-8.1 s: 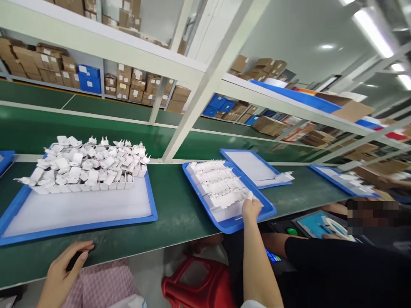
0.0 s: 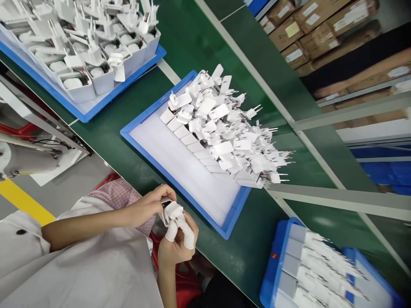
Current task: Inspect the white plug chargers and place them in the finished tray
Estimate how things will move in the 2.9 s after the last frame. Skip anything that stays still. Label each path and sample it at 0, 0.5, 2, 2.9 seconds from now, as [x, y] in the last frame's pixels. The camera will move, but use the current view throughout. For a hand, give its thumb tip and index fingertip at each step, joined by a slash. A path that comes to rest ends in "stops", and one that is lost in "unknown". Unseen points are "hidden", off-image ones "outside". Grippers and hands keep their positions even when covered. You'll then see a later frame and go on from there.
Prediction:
left hand: [161, 212]/[172, 202] [165, 215]/[174, 206] [164, 200]/[171, 205] [164, 199]/[175, 203]
right hand: [173, 220]/[175, 218] [179, 225]/[180, 214] [171, 215]/[172, 204] [173, 208]/[174, 200]

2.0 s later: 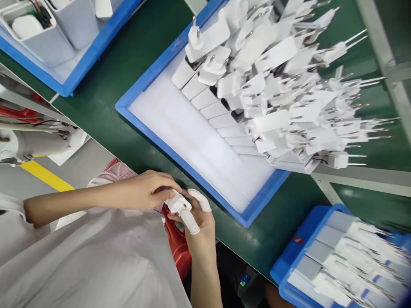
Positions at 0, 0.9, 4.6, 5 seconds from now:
right hand: [182, 207]/[184, 193] [185, 200]/[186, 190] [246, 169]/[268, 160] [249, 143]/[258, 142]

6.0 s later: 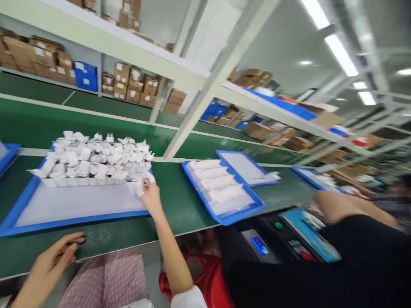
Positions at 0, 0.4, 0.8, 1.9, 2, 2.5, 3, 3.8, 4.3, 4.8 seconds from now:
white plug charger: [139, 187] [111, 231] [89, 253] [82, 250] [84, 252] [81, 256] [88, 254] [87, 256] [81, 256] [85, 257]
left hand: [85, 241]/[88, 233] [100, 234]/[118, 206] [93, 268]/[101, 226] [85, 268]/[92, 227] [89, 267]/[93, 228] [92, 268]/[89, 232] [94, 273]/[92, 233] [87, 278]/[90, 236] unknown
right hand: [137, 189]/[135, 178] [124, 236]/[128, 216] [106, 245]/[102, 230] [99, 245]/[95, 227] [100, 247]/[99, 226] [89, 251]/[89, 231] [106, 244]/[100, 236] [100, 246]/[102, 245] [97, 246]/[90, 241] [99, 248]/[92, 242]

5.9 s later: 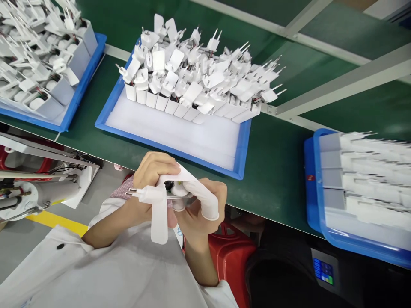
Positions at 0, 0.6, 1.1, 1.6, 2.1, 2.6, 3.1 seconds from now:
white plug charger: [167, 190] [164, 179] [155, 166] [155, 164] [160, 164] stops
left hand: [172, 227]/[182, 174] [179, 199]/[177, 165] [156, 170]/[157, 156] [154, 168]/[161, 156] [155, 166]/[160, 159] [157, 163]/[160, 163] [159, 161]/[164, 163]
right hand: [176, 189]/[182, 187] [174, 178]/[176, 175] [186, 169]/[180, 166] [159, 169]/[158, 158] [168, 170]/[165, 166] [167, 172]/[164, 164] [168, 174]/[162, 160]

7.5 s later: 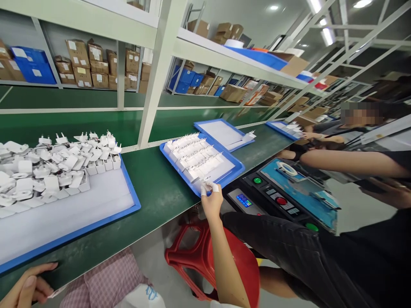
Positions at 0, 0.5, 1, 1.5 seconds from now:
white plug charger: [205, 187] [208, 186] [208, 186] [183, 197]
right hand: [203, 187]/[205, 185] [205, 186]/[207, 183] [204, 186]/[210, 182] [134, 196]/[139, 185]

